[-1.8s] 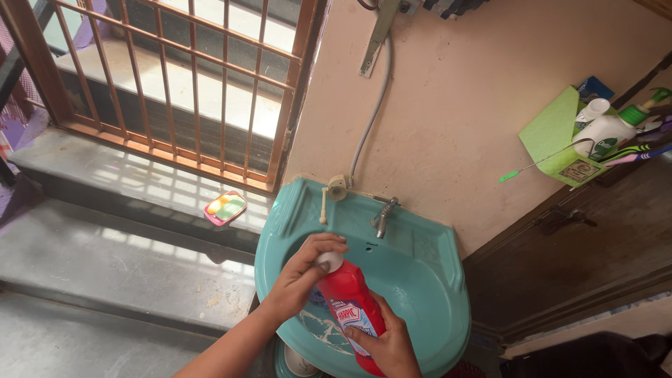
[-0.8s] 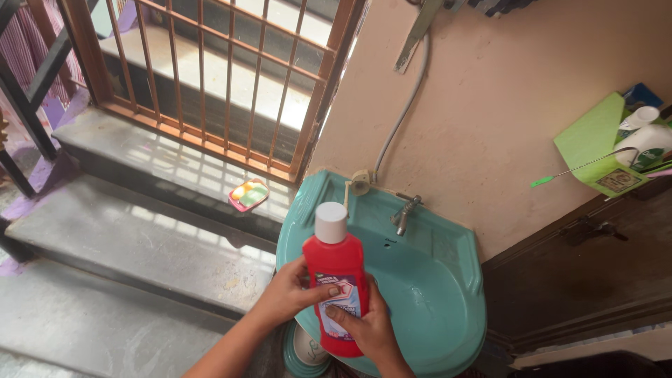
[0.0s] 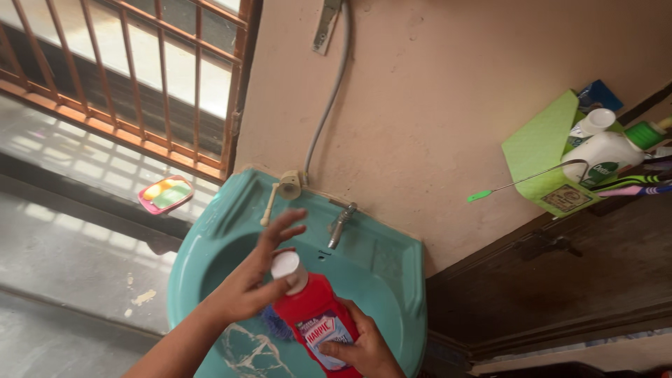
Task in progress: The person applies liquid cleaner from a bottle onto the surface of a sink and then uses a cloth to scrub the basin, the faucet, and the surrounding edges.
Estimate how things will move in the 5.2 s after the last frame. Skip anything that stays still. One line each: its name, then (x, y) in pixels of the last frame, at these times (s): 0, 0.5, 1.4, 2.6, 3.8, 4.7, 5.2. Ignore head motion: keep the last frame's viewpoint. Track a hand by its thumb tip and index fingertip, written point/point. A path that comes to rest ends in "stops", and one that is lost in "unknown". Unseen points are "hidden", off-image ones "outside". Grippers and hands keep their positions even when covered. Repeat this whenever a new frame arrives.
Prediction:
red cleaner bottle: (318, 323) (408, 283) (407, 242) (399, 242) (391, 245) (402, 258) (343, 304)
white bottle cap: (288, 270) (281, 279) (273, 292) (279, 300) (260, 298) (270, 279) (300, 257)
left hand: (292, 280)/(297, 221) (323, 248)/(307, 269) (291, 254)/(283, 281) (298, 281)/(288, 284) (279, 278)/(272, 281) (281, 261)/(281, 258) (299, 233)/(309, 223)
right hand: (323, 341)/(331, 299) (403, 299)/(410, 260) (404, 255)/(403, 223) (396, 253)/(399, 225) (391, 247)/(391, 230) (399, 269)/(409, 245) (346, 331)/(357, 287)

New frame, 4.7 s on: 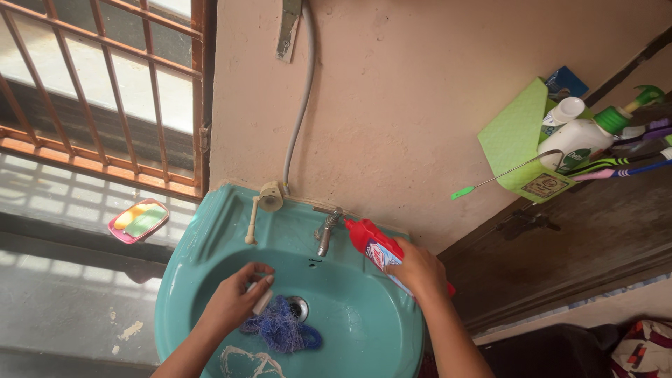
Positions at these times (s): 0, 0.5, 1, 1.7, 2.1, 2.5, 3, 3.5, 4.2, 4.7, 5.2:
red cleaner bottle: (391, 258) (339, 313) (311, 327) (180, 326) (63, 311) (105, 292) (111, 296) stops
white bottle cap: (261, 300) (289, 276) (263, 302) (153, 280) (45, 276) (88, 278) (87, 285) stops
blue scrubbing cloth: (281, 328) (281, 328) (281, 328) (281, 328) (281, 328) (287, 331) (273, 339) (314, 311) (322, 297) (348, 253) (339, 251)
left hand: (271, 280)/(269, 277) (285, 253)/(295, 240) (272, 286)/(274, 255) (182, 332)/(165, 281) (79, 297)/(36, 276) (113, 293)/(86, 279) (121, 262)/(90, 236) (329, 224)/(330, 202) (316, 214)/(318, 214) (296, 281)/(302, 275) (324, 285)/(326, 273)
right hand: (389, 271)/(396, 246) (345, 341)/(350, 295) (319, 354)/(316, 303) (235, 337)/(239, 284) (253, 332)/(253, 312) (286, 343)/(284, 319) (283, 346)/(271, 323) (331, 300)/(324, 277) (332, 280)/(327, 272) (335, 257)/(336, 238) (335, 254)/(335, 238)

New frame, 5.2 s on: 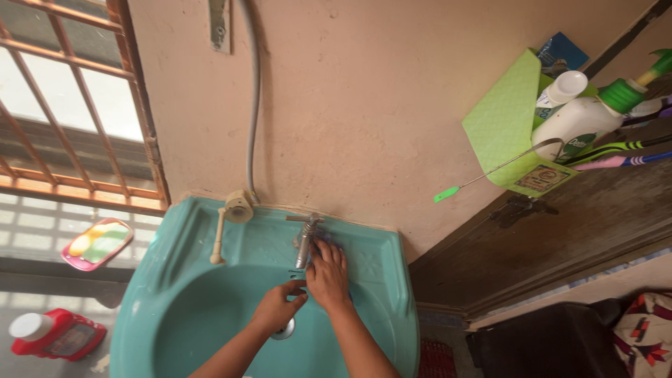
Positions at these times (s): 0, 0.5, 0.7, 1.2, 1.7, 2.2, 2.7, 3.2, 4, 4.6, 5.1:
blue scrubbing cloth: (326, 252) (340, 248) (359, 252) (372, 267) (337, 244) (328, 220) (390, 250) (388, 271) (392, 249) (399, 314) (331, 263)
left hand: (305, 298)/(307, 283) (325, 303)/(325, 291) (326, 297)/(325, 284) (333, 297)/(334, 276) (337, 285)/(339, 251) (330, 274)/(332, 244) (376, 299)/(385, 269) (365, 345)/(370, 313) (383, 301)/(384, 265) (386, 376)/(378, 368) (334, 333)/(329, 309)
right hand: (316, 263)/(315, 244) (334, 260)/(333, 245) (343, 261)/(348, 247) (360, 274)/(372, 259) (341, 249)/(341, 236) (336, 224)/(336, 218) (395, 243)/(401, 233) (379, 281)/(393, 262) (394, 245)/(402, 232) (398, 313)/(415, 292) (326, 269)/(331, 246)

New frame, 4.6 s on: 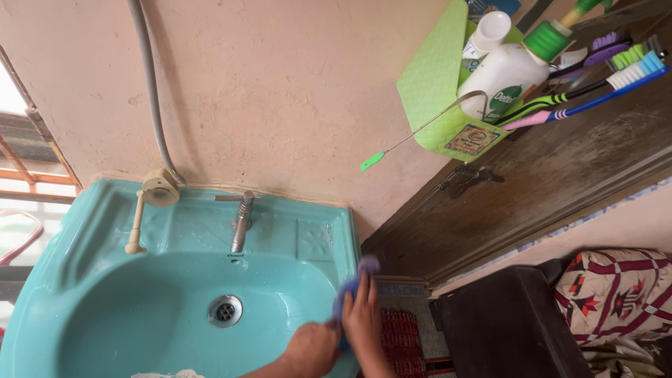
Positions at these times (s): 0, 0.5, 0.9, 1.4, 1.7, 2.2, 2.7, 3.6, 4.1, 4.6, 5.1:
blue scrubbing cloth: (353, 294) (277, 250) (202, 238) (180, 233) (203, 229) (148, 243) (159, 189) (89, 268) (80, 195) (215, 223) (194, 237)
beige plastic tap with swivel spout: (153, 195) (153, 195) (153, 195) (95, 181) (58, 181) (118, 171) (106, 191) stops
left hand: (334, 358)/(327, 350) (277, 320)/(273, 295) (161, 263)/(157, 244) (74, 209)/(69, 186) (51, 205)/(48, 185) (135, 162)/(124, 140) (120, 255)/(112, 218) (7, 309)/outside (99, 239)/(86, 207) (209, 255)/(213, 220) (194, 226)/(183, 227)
right hand: (348, 293)/(365, 271) (270, 254)/(275, 230) (187, 260)/(185, 230) (171, 237)/(162, 214) (190, 231)/(195, 210) (145, 250)/(117, 233) (155, 215)/(154, 180) (26, 310)/(22, 295) (67, 229)/(68, 197) (196, 241)/(211, 216) (180, 241)/(189, 223)

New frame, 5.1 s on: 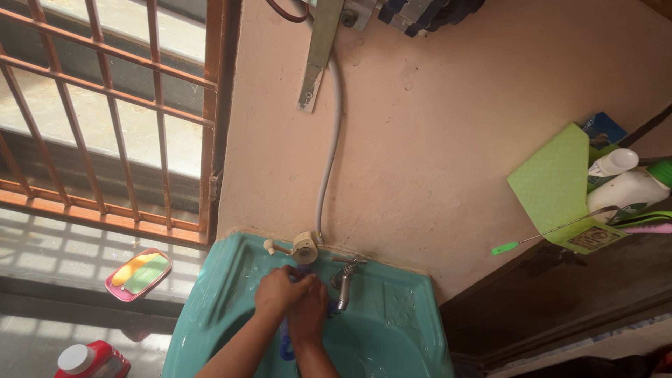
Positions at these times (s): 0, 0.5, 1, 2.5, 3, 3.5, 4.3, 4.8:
blue scrubbing cloth: (302, 289) (356, 334) (339, 313) (403, 304) (289, 312) (303, 258) (289, 272) (326, 297)
beige plastic tap with swivel spout: (296, 249) (296, 249) (296, 249) (296, 249) (242, 233) (235, 231) (240, 235) (281, 246)
left hand: (310, 279)/(296, 279) (336, 305)/(334, 292) (350, 267)/(354, 251) (334, 281)/(332, 266) (249, 241)/(247, 225) (243, 234)/(240, 230) (256, 247)/(248, 226) (274, 287)/(272, 249)
right hand: (290, 291)/(299, 275) (361, 328)/(360, 305) (337, 271)/(337, 264) (405, 292)/(409, 271) (298, 300)/(297, 275) (290, 260)/(297, 238) (298, 262)/(321, 242) (242, 292)/(251, 267)

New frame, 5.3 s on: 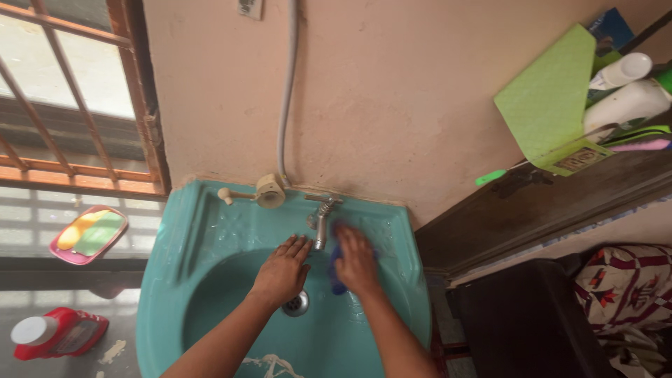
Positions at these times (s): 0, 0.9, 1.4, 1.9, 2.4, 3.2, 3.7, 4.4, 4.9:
blue scrubbing cloth: (343, 257) (327, 265) (311, 243) (414, 279) outside (165, 353) (158, 321) (396, 364) (351, 371)
left hand: (307, 268)/(308, 242) (326, 243)/(315, 221) (300, 260)/(296, 244) (395, 321)/(398, 312) (362, 338)/(364, 326) outside/(149, 350) outside/(143, 324) (348, 369)/(353, 344) (307, 343)/(299, 334)
right hand: (341, 259)/(341, 230) (317, 235)/(333, 201) (305, 262)/(290, 254) (412, 274)/(409, 250) outside (157, 341)/(156, 303) (140, 326)/(150, 288) (387, 352)/(387, 348) outside/(318, 374)

